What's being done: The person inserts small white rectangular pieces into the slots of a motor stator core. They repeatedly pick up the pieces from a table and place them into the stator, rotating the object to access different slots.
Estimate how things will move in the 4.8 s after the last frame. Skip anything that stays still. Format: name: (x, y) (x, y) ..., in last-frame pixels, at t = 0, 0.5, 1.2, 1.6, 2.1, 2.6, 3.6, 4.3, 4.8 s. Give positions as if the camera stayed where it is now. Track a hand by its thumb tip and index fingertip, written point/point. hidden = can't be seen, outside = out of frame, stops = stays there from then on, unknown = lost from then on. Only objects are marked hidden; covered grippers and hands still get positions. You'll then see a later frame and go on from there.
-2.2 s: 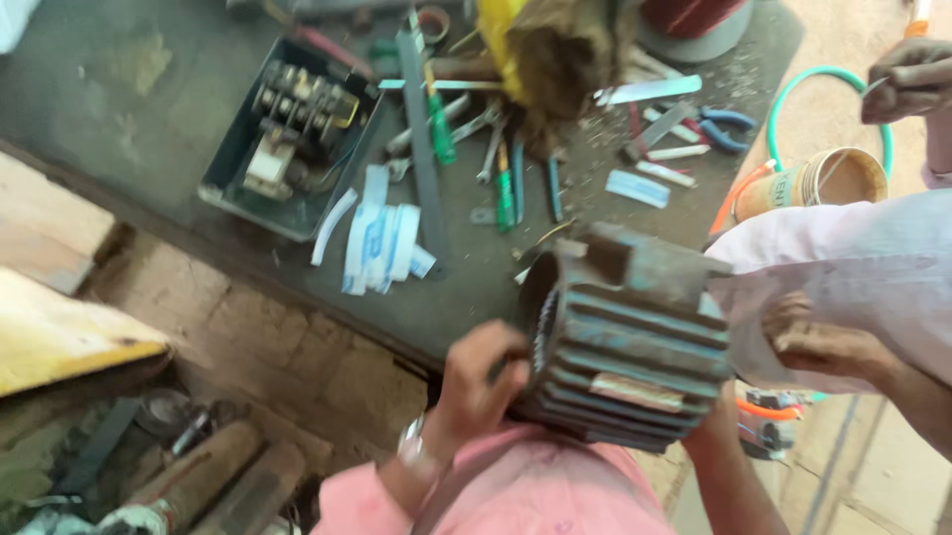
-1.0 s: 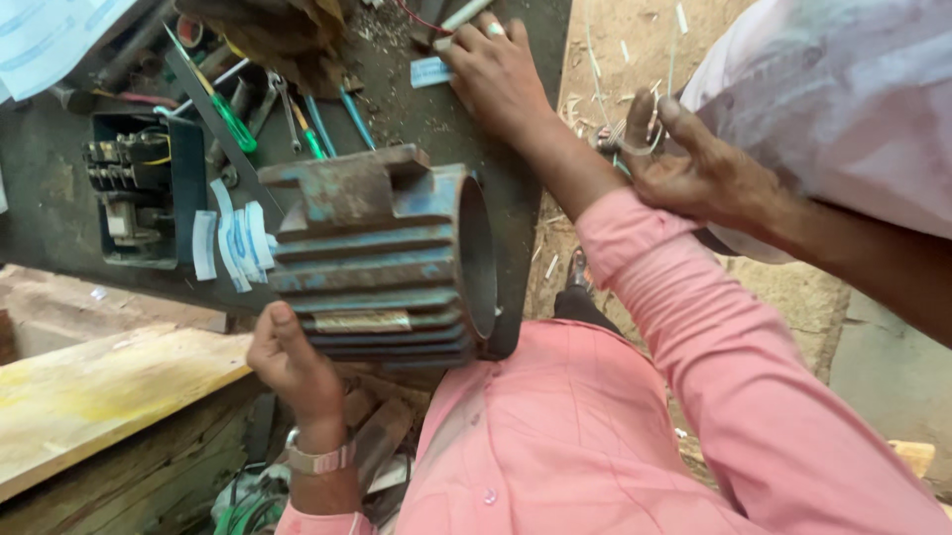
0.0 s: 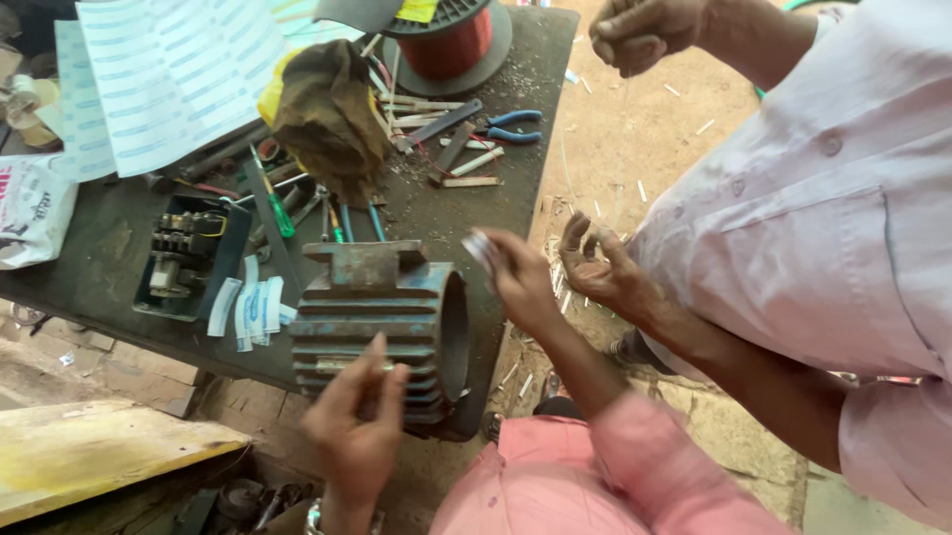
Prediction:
white and blue insulation strip: (479, 248) (510, 420) (523, 392) (509, 401) hidden hidden hidden hidden hidden
left hand: (394, 372)/(382, 361) (483, 435)/(476, 420) (501, 389)/(501, 389) (496, 395)/(495, 391) (458, 432)/(449, 413) (457, 435)/(444, 415) (449, 427)/(438, 407) (436, 429)/(425, 411) (399, 432)/(387, 419)
right hand: (487, 257)/(477, 238) (511, 414)/(493, 406) (539, 409)/(526, 379) (522, 417)/(505, 386) (442, 307)/(442, 293) (437, 292)/(437, 286) (446, 303)/(439, 290) (445, 316)/(436, 305) (456, 318)/(438, 303)

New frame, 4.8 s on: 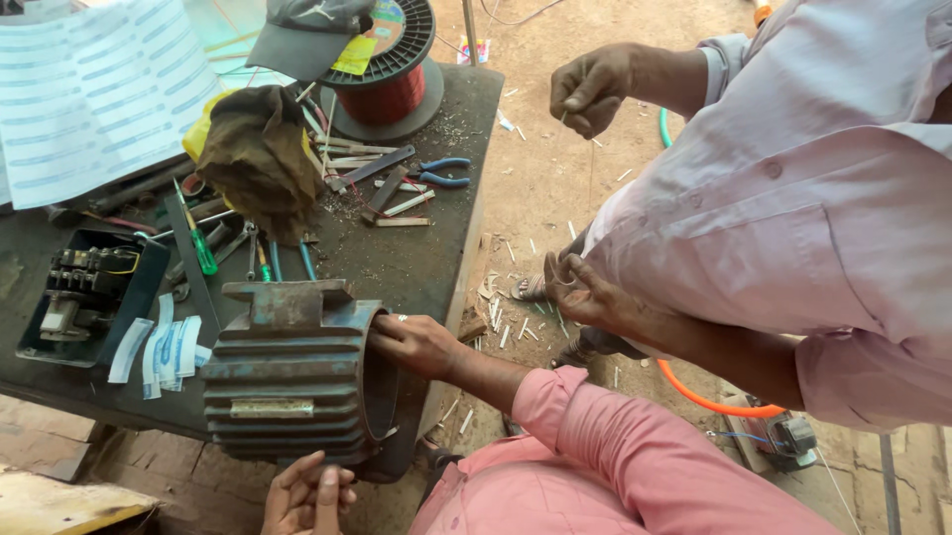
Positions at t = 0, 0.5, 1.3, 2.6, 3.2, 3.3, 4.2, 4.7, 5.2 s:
finned metal motor stator: (297, 374) (297, 374) (299, 369) (289, 355) (297, 358) (298, 358) (307, 353) (226, 346) (307, 342)
left hand: (329, 473)/(317, 461) (326, 482)/(314, 466) (192, 396)/(192, 386) (304, 342)/(305, 329) (315, 347)/(314, 340) (315, 346)/(317, 340) (324, 345)/(323, 342) (306, 338)/(309, 330) (302, 335)/(303, 329)
right hand: (387, 350)/(367, 335) (370, 350)/(359, 339) (380, 344)/(379, 332) (418, 335)/(427, 328) (420, 332)/(429, 326) (421, 332)/(430, 326) (427, 338)/(435, 333) unknown

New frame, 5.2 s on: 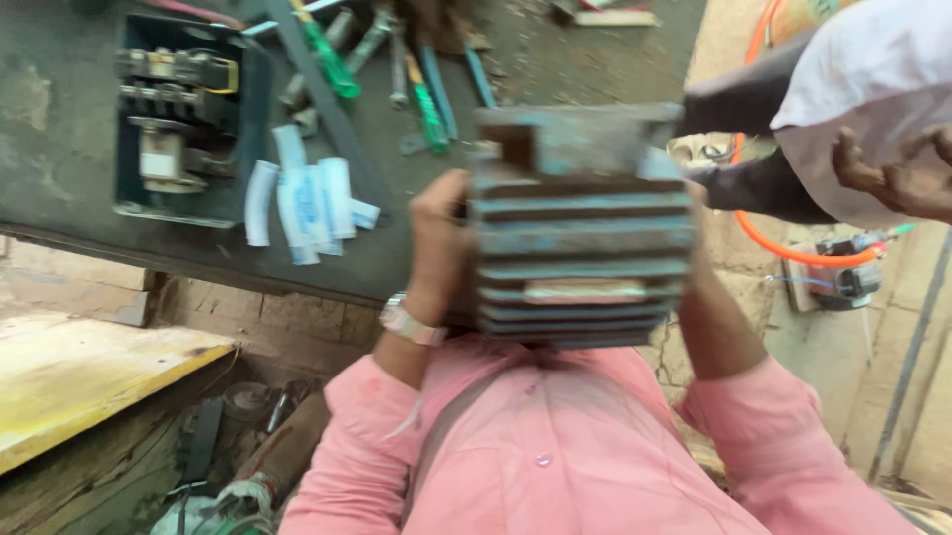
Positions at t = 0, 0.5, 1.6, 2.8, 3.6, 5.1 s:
finned metal motor stator: (580, 226) (490, 207) (531, 238) (603, 61) (569, 227) (517, 239)
left hand: (484, 200)/(483, 192) (413, 190)/(430, 191) (406, 201)/(429, 202) (489, 129)/(476, 109) (514, 256)/(428, 187) (402, 207)/(401, 230)

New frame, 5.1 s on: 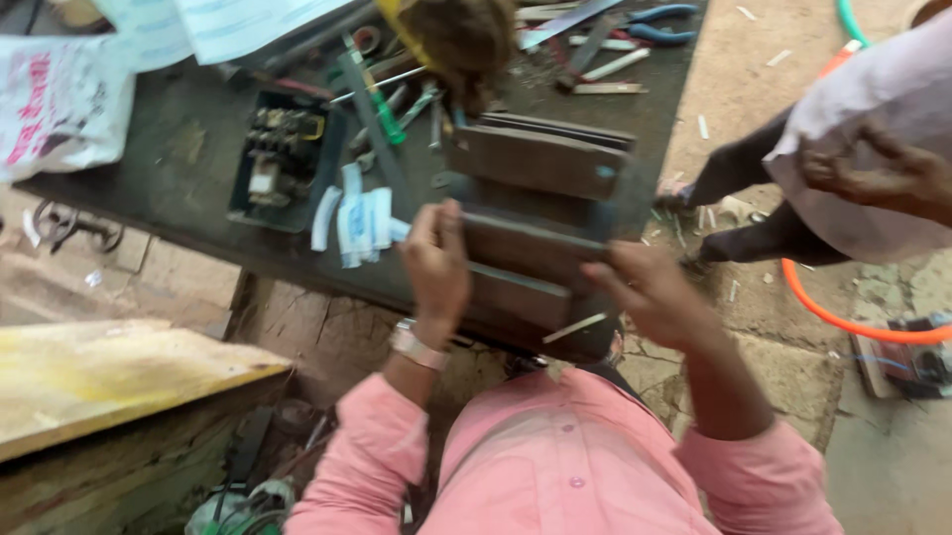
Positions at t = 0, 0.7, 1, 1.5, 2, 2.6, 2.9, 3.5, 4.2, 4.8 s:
finned metal motor stator: (533, 223) (548, 216) (530, 232) (535, 219) (572, 214) (563, 230) (559, 215) stops
bunch of white and blue insulation strips: (363, 221) (363, 221) (363, 221) (363, 221) (363, 221) (368, 175) (376, 153) (575, 124) (601, 119) (586, 105)
left hand: (453, 199)/(453, 223) (453, 205)/(459, 205) (450, 258)/(458, 255) (447, 255)/(451, 236) (399, 212)/(344, 190) (367, 200)/(356, 185) (360, 178)/(363, 169) (562, 115)/(564, 114) (563, 121)/(566, 90) (631, 83)/(610, 9)
right hand: (592, 271)/(608, 277) (599, 286)/(589, 271) (626, 237)/(595, 207) (581, 279)/(568, 258) (606, 277)/(601, 263) (606, 297)/(601, 285) (622, 304)/(625, 296) (767, 264)/(753, 266) (674, 159)/(677, 126) (652, 124)/(663, 111)

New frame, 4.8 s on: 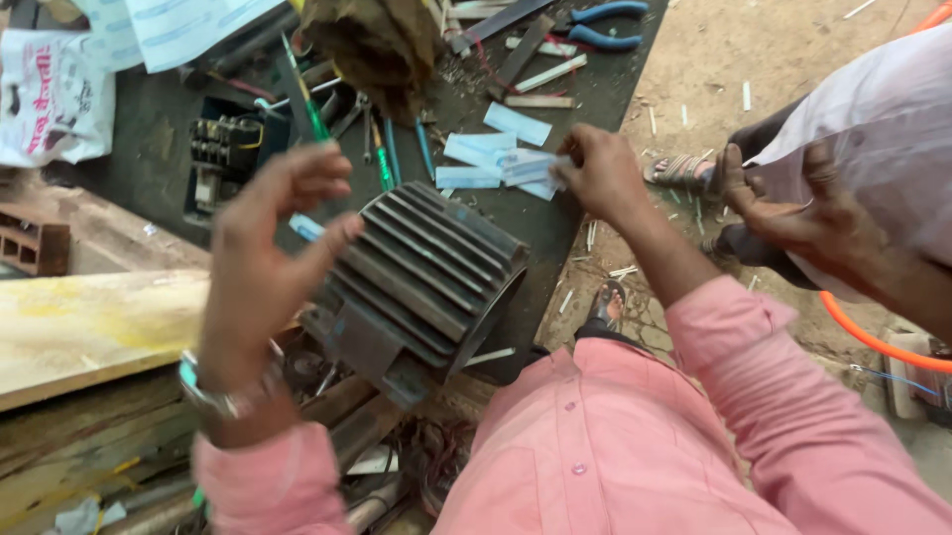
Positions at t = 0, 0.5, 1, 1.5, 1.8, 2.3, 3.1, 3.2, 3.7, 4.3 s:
finned metal motor stator: (419, 290) (419, 290) (419, 290) (419, 290) (419, 290) (410, 269) (407, 279) (406, 280) (407, 287) (411, 291)
white and blue insulation strip: (533, 169) (507, 154) (486, 396) (466, 416) (477, 356) (492, 281) (479, 282) (483, 285) hidden hidden
left hand: (363, 220)/(337, 151) (398, 314)/(375, 286) (438, 404)/(438, 392) (456, 418)/(458, 407) (415, 341)/(392, 301) (484, 294)/(428, 233) (456, 283)/(422, 230) (455, 285)/(420, 231) (460, 291)/(422, 236) (480, 299)/(425, 234)
right hand: (551, 169)/(565, 154) (530, 133)/(536, 120) (532, 392)/(552, 390) (475, 429)/(476, 407) (461, 315)/(470, 300) (476, 278)/(482, 268) (471, 285)/(472, 273) stops

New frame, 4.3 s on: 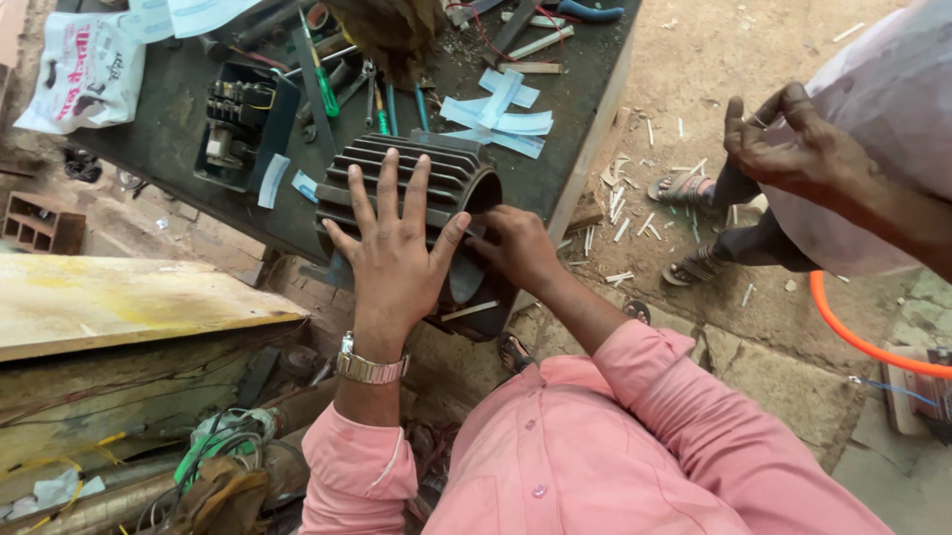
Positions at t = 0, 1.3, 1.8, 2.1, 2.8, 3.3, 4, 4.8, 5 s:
finned metal motor stator: (408, 226) (410, 216) (441, 239) (551, 276) (523, 288) (518, 277) (473, 253) (401, 210) (401, 210)
left hand: (467, 215)/(421, 155) (471, 210)/(425, 153) (305, 212)/(317, 206) (400, 225)/(409, 210) (401, 226)/(409, 213) (405, 222)/(411, 213) (362, 221)/(358, 206) (291, 330)/(234, 324) (313, 328)/(253, 320)
right hand: (469, 234)/(473, 220) (473, 224)/(473, 220) (508, 269)/(505, 252) (604, 301)/(603, 286) (596, 310)/(599, 300) (587, 290)/(590, 286) (578, 200)/(587, 204) (532, 128)/(538, 122) (534, 137)/(549, 122)

